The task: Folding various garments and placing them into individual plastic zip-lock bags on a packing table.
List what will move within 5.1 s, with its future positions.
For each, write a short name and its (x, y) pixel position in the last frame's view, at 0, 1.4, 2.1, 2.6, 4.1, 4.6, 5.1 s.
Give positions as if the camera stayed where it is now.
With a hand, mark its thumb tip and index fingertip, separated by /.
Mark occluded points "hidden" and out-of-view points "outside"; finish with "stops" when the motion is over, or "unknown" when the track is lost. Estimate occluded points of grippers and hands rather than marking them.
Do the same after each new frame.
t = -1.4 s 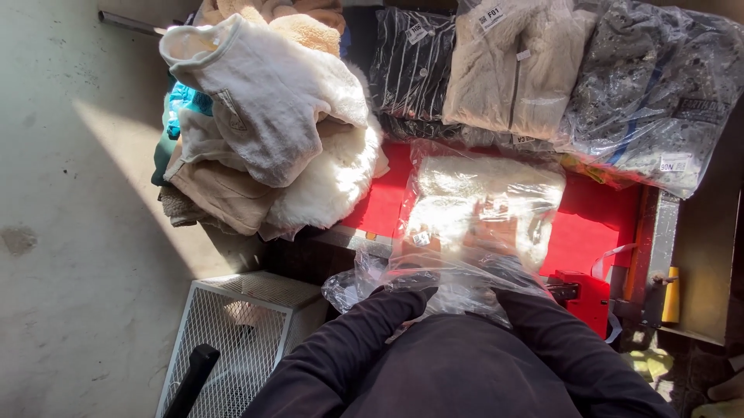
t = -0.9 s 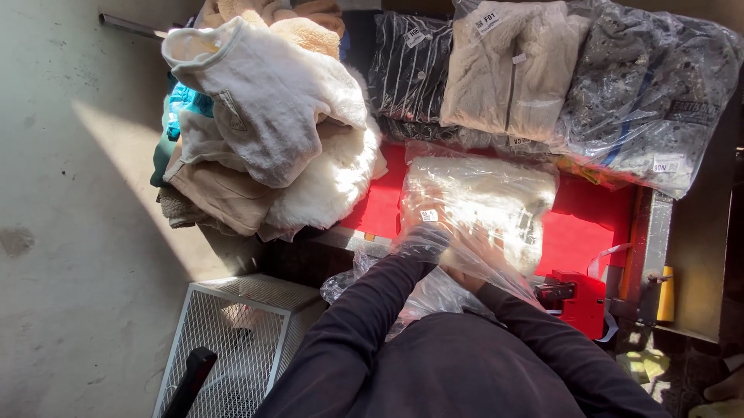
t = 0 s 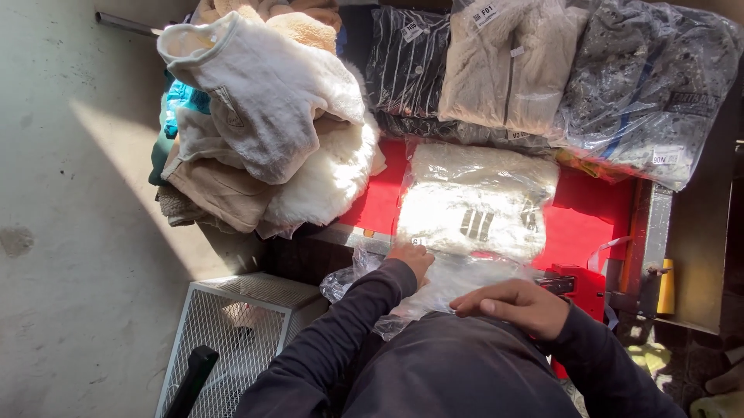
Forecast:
clear plastic zip-lock bag: (472, 221) (459, 217) (473, 226) (475, 219) (476, 210) (477, 208) (471, 205)
left hand: (430, 281)/(432, 260) (417, 247)/(404, 229) (405, 265)/(429, 232) (409, 213)/(413, 215) (418, 184)/(415, 185) (452, 220)/(447, 200) (459, 211)/(443, 182)
right hand: (482, 296)/(457, 298) (506, 237)/(534, 214) (531, 249)/(533, 244) (547, 244)/(540, 231) (568, 192)/(579, 171) (559, 178)/(568, 173) (503, 197)/(509, 176)

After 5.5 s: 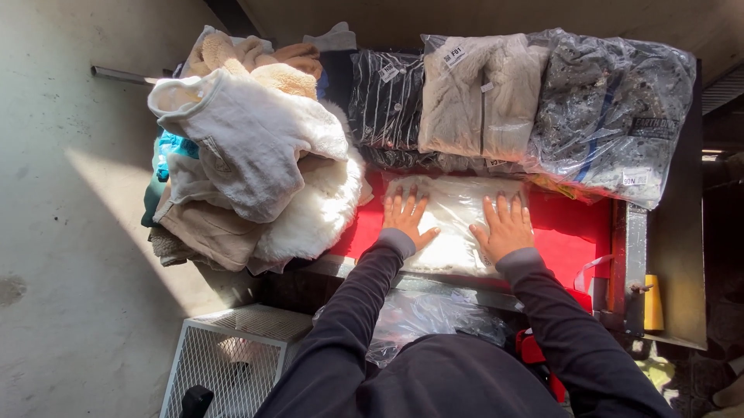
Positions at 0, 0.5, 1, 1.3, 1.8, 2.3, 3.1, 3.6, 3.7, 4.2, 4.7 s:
cream fleece garment with dark stripes: (455, 224) (455, 224) (455, 224) (455, 224) (455, 231) (478, 219) (464, 235) (622, 109) (616, 97) (608, 103) (608, 103)
clear plastic zip-lock bag: (455, 224) (455, 224) (455, 224) (455, 224) (455, 231) (478, 219) (464, 235) (623, 109) (616, 97) (608, 103) (608, 103)
red label gun: (530, 348) (530, 348) (530, 348) (530, 348) (530, 348) (530, 348) (530, 348) (530, 348) (530, 348) (530, 348) (557, 314)
left hand: (439, 230)/(426, 197) (440, 228)/(431, 194) (440, 229)/(431, 196) (441, 229)/(431, 197) (427, 215)/(416, 190) (410, 202)/(429, 220) (439, 246)/(411, 226) (524, 170)/(518, 132) (500, 166)/(502, 139) (468, 176)/(470, 155) (465, 254)/(474, 230)
right hand: (474, 223)/(488, 199) (477, 224)/(487, 202) (475, 227)/(487, 204) (475, 227)/(487, 202) (499, 229)/(525, 216) (460, 293)/(450, 277) (494, 257)/(517, 231) (636, 163)/(677, 130) (604, 144)/(658, 107) (571, 198)/(571, 190) (539, 354)/(575, 347)

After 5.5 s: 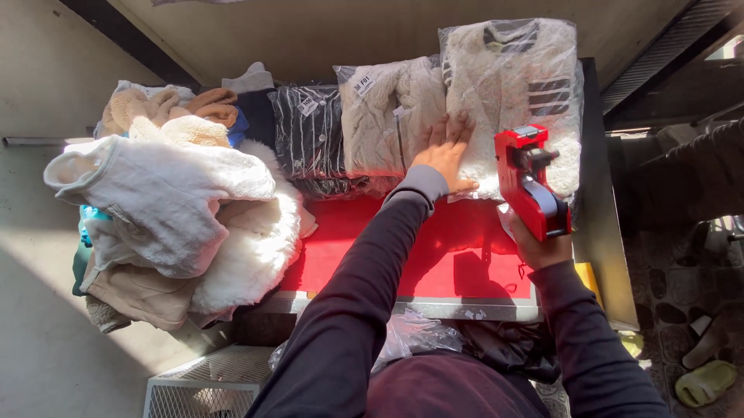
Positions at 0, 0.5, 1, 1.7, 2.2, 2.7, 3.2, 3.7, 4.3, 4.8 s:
red label gun: (530, 180) (496, 224) (513, 289) (499, 321) outside stops
white baby romper: (163, 197) (163, 197) (163, 197) (163, 197) (151, 186) (430, 235) (395, 239) (383, 271) (413, 264) (402, 260)
left hand: (471, 186)/(468, 129) (468, 187)/(467, 138) (452, 216)/(476, 191) (388, 302)/(389, 286) (202, 221)/(196, 218) (380, 291)/(380, 266) (363, 267)/(343, 261) (336, 280)/(315, 260) (336, 216)/(326, 202) (316, 239)/(308, 213)
right hand: (501, 208)/(528, 189) (498, 277)/(509, 281) (514, 325)/(531, 310) (509, 350)/(548, 346) (438, 304)/(453, 290) (404, 281)/(420, 241) (413, 298)/(405, 274) (418, 277)/(436, 261) (477, 251)/(485, 243) (512, 208)/(514, 201)

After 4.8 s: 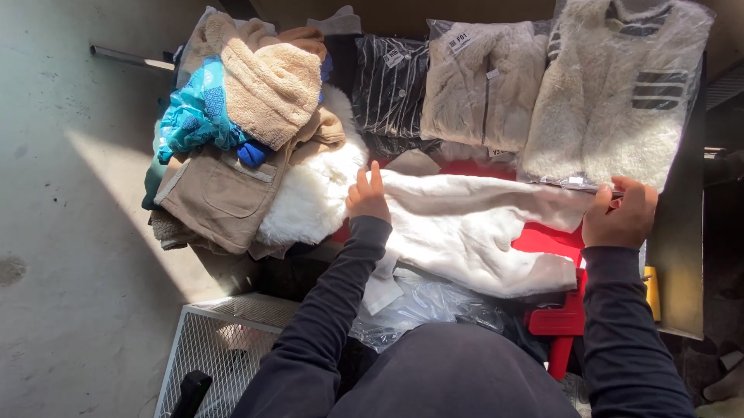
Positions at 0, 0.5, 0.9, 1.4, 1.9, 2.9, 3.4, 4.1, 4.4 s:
left hand: (376, 197)/(375, 169) (433, 262)/(409, 212) (429, 253)/(411, 221) (388, 242)/(387, 235) (379, 236)/(392, 225) (390, 213)/(388, 196) (422, 235)/(427, 230) (403, 186)/(397, 180) (399, 192)/(392, 184)
right hand: (598, 193)/(602, 186) (511, 255)/(536, 222) (535, 235)/(544, 231) (535, 255)/(540, 253) (510, 255)/(513, 246) (503, 254)/(513, 243) (505, 251)/(515, 244) (538, 215)/(536, 200) (535, 211)/(538, 202)

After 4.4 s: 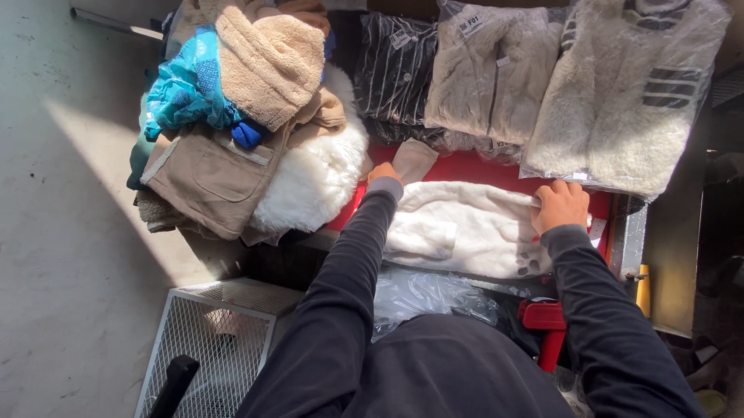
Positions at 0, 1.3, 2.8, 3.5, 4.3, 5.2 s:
white baby romper: (467, 228) (466, 231) (471, 229) (468, 230) (464, 220) (453, 223)
left hand: (397, 180)/(390, 171) (387, 187)/(381, 175) (433, 221)/(421, 190) (428, 249)/(424, 209) (453, 194)/(448, 190) (428, 193)/(416, 186)
right hand: (535, 204)/(538, 196) (496, 235)/(505, 220) (546, 224)/(576, 244) (544, 224)/(585, 232) (427, 246)/(431, 220) (451, 250)/(448, 242)

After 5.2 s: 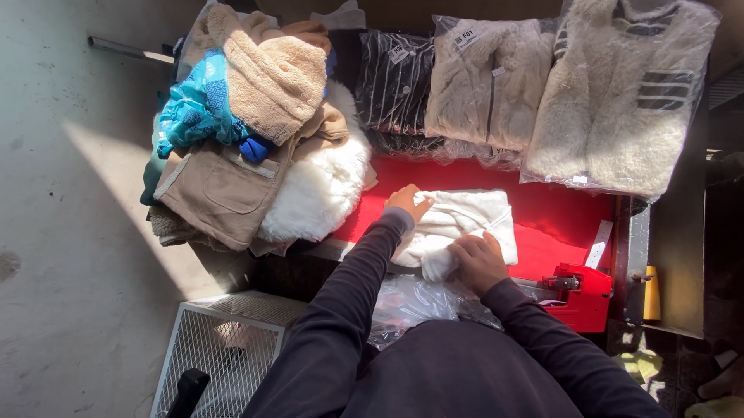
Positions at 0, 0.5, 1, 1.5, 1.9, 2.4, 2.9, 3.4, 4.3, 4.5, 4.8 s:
white baby romper: (456, 228) (455, 227) (474, 211) (469, 222) (466, 223) (469, 221) (523, 234) stops
clear plastic zip-lock bag: hidden hidden hidden hidden hidden hidden hidden (427, 276) (501, 165) (518, 139) (520, 144)
bunch of clear plastic bags: (418, 303) (418, 303) (418, 303) (418, 303) (418, 303) (418, 303) (418, 303) (402, 307) (409, 290) (420, 296) (410, 300)
left hand: (430, 199)/(418, 192) (424, 201)/(417, 194) (415, 159)/(435, 191) (436, 216)/(429, 213) (435, 218)/(422, 207) (452, 244)/(431, 232) (426, 245)/(423, 253) (408, 254)/(406, 246) (433, 303)/(438, 295) (418, 302)/(422, 291) (429, 306)/(430, 295)
right hand: (455, 255)/(451, 247) (450, 262)/(451, 245) (495, 219)/(491, 206) (502, 211)/(505, 214) (507, 206)/(506, 216) (467, 232)/(507, 214) (459, 266)/(460, 250) (445, 256)/(441, 243) (561, 139)/(553, 146) (596, 143)/(585, 145) (594, 160)/(584, 161)

